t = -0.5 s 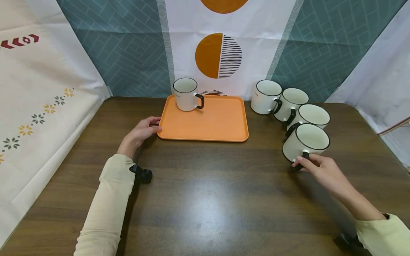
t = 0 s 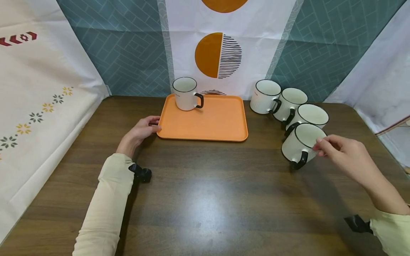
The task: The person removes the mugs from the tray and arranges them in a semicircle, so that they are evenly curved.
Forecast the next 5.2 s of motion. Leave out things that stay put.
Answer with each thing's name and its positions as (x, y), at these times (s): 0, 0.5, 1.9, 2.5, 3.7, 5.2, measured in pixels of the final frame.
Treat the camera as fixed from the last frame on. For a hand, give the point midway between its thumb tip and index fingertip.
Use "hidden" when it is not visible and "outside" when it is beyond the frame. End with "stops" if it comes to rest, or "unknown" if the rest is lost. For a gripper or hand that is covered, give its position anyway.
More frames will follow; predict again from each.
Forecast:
white mug with black rim and handle: (185, 94) (185, 94) (190, 97) (194, 101) (200, 108) (263, 140)
right hand: (314, 144) (271, 94) (195, 102) (198, 108) (206, 117) (275, 159)

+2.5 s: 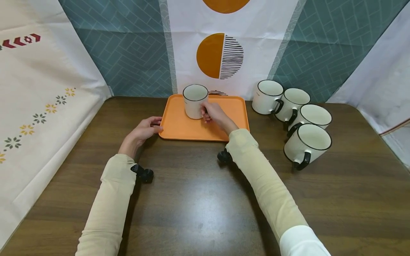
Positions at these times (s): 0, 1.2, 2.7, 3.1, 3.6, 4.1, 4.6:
white mug with black rim and handle: (195, 102) (202, 108) (265, 141) (275, 150) (282, 153) stops
right hand: (200, 109) (208, 117) (278, 160) (290, 169) (296, 172) (292, 172) (291, 168)

